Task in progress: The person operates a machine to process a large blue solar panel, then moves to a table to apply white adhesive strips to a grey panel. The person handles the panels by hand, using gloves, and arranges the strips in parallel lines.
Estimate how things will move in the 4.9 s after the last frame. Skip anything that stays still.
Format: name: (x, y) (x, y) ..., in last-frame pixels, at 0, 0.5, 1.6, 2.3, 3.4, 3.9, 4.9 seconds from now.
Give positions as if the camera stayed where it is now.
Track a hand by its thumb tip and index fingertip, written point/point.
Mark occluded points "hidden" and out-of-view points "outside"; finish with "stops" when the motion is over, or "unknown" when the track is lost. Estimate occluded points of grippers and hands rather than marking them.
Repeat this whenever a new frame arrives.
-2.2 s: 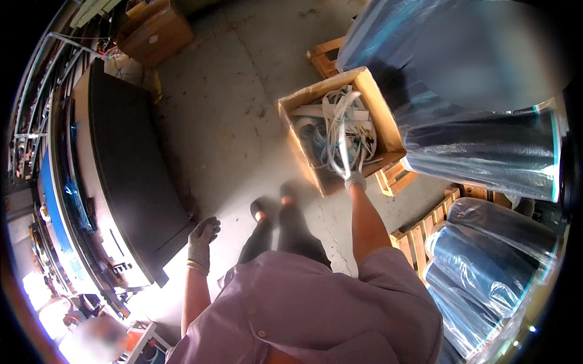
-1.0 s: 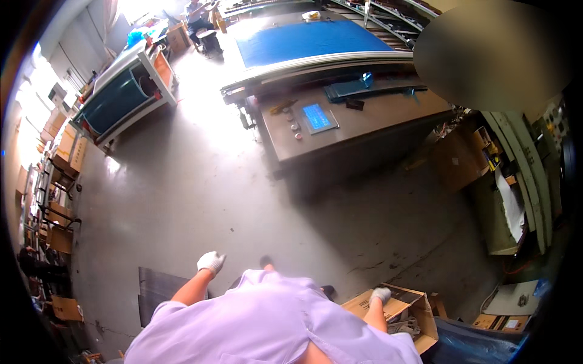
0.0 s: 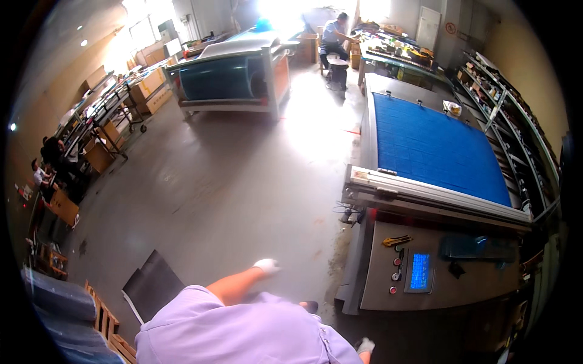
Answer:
left hand: (282, 269)/(276, 268) (272, 241)/(270, 242) (229, 201)/(228, 206) (182, 228)/(181, 234) (142, 155)/(142, 160) (130, 131)/(128, 136) (147, 103)/(145, 106)
right hand: (365, 335)/(364, 335) (339, 342)/(337, 344) (330, 246)/(334, 252) (230, 135)/(231, 135) (183, 114)/(185, 114) (173, 109)/(176, 109) (179, 87)/(180, 88)

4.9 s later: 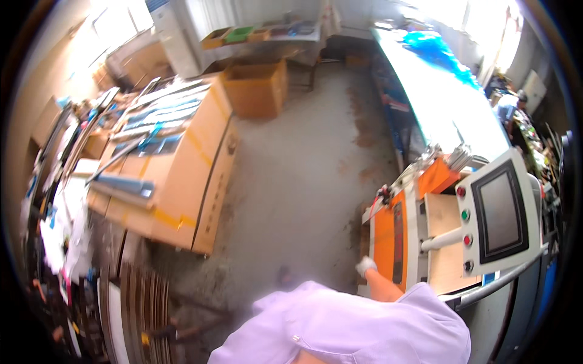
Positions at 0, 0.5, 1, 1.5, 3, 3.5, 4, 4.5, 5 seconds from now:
stack of grey sheets with white edges: (499, 191) (499, 191) (499, 191) (499, 191) (499, 191) (499, 191) (499, 191) (484, 171) (453, 140)
long metal ruler: hidden (440, 145) (440, 145) (440, 145) (386, 89) (388, 94) stops
left hand: (245, 327)/(240, 333) (231, 139)/(227, 148) (246, 166)/(240, 172) (312, 78)/(308, 82) (380, 63)/(388, 62) (391, 83)/(399, 82) (392, 85)/(399, 85) (392, 84)/(399, 84) (414, 82)/(415, 92)
right hand: (359, 267)/(361, 267) (361, 248)/(363, 251) (360, 133)/(361, 136) (372, 102)/(374, 105) (387, 79)/(393, 83) (396, 96)/(400, 101) (466, 171)/(466, 185) (449, 130)/(450, 136) (417, 95)/(415, 97)

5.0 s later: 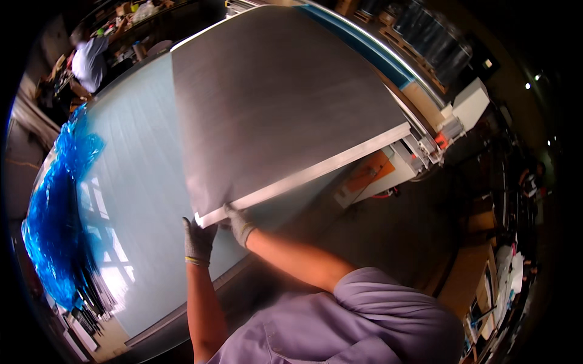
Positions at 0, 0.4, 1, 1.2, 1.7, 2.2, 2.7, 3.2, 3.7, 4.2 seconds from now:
stack of grey sheets with white edges: (278, 109) (268, 132) (224, 158) (226, 155) (223, 161) (211, 178) (197, 172) (196, 174) (203, 169) (198, 169)
left hand: (185, 219)/(203, 210) (181, 237)/(183, 236) (172, 283)/(174, 285) (168, 280)/(173, 283) (167, 276)/(170, 279) (171, 274)/(169, 274) (172, 272)/(175, 272) stops
right hand: (225, 202)/(224, 205) (319, 169)/(310, 165) (281, 205)/(283, 206) (282, 206)/(283, 205) (283, 205)/(282, 202) (279, 209)/(282, 219) (236, 208)/(231, 186) unknown

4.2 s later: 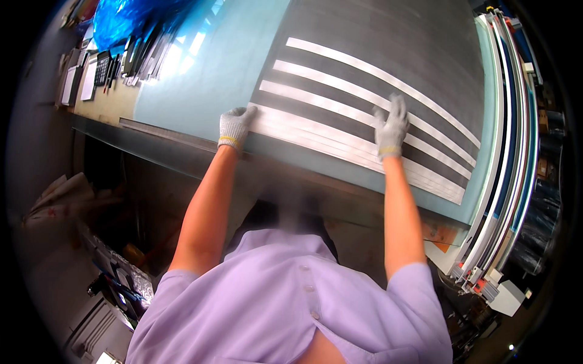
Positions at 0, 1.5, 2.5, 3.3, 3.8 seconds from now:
left hand: (255, 107)/(252, 111) (261, 121)/(262, 114) (276, 125)/(271, 114) (306, 138)/(305, 129) (301, 131)/(297, 129)
right hand: (374, 108)/(393, 94) (335, 117)/(342, 104) (332, 126)/(330, 105) (322, 144)/(336, 119) (346, 141)/(346, 128)

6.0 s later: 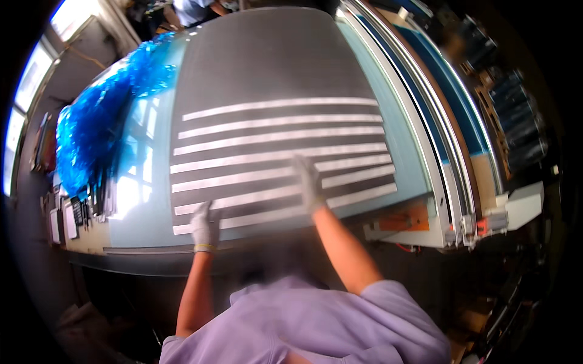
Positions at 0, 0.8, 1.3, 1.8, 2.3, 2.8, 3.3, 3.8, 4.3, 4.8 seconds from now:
grey knit work glove: hidden hidden hidden hidden hidden hidden (204, 231) (192, 228) (184, 223) (169, 238)
left hand: (221, 212)/(214, 202) (247, 204)/(253, 205) (170, 241)/(170, 235) (137, 238)/(142, 237) (166, 247)/(170, 244) (160, 228)/(179, 225) (169, 218)/(176, 214) (166, 225)/(176, 217) (143, 218)/(151, 217) (150, 227)/(142, 221)
right hand: (298, 164)/(295, 158) (300, 199)/(265, 184) (195, 247)/(163, 234) (174, 260)/(148, 253) (209, 273)/(181, 259) (177, 233)/(180, 205) (186, 223)/(171, 217) (180, 233)/(165, 210) (172, 230)/(161, 223) (179, 206)/(171, 210)

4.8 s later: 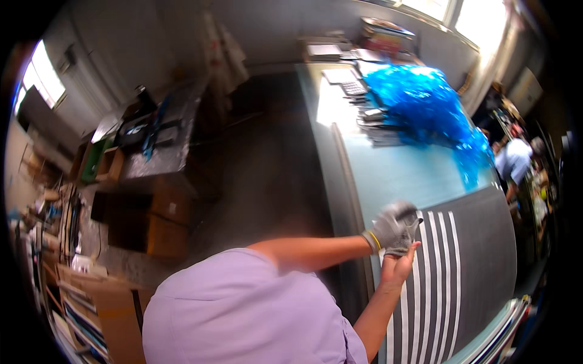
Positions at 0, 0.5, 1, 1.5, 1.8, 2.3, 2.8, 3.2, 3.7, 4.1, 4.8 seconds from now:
grey knit work glove: (401, 237) (378, 195) (377, 183) (365, 174) (356, 145) (312, 114) (339, 119) (384, 157) (387, 181) (378, 171) (357, 88)
grey knit work glove: hidden hidden hidden hidden hidden hidden hidden hidden (370, 201) (358, 192) (365, 101)
left hand: (411, 219)/(414, 210) (396, 219)/(396, 199) (392, 199)/(388, 184) (371, 188)/(373, 177) (357, 150)/(363, 145) (307, 109)/(314, 103) (325, 111)/(331, 106) (383, 139)/(385, 134) (390, 156)/(395, 169) (338, 135)/(354, 144) (343, 100)/(345, 94)
right hand: (420, 242)/(408, 228) (385, 207)/(377, 198) (389, 199)/(379, 192) (378, 181)/(371, 179) (367, 147)/(359, 146) (314, 105)/(311, 106) (341, 107)/(336, 110) (391, 149)/(386, 149) (400, 186)/(396, 177) (386, 175)/(383, 173) (354, 148)/(354, 157)

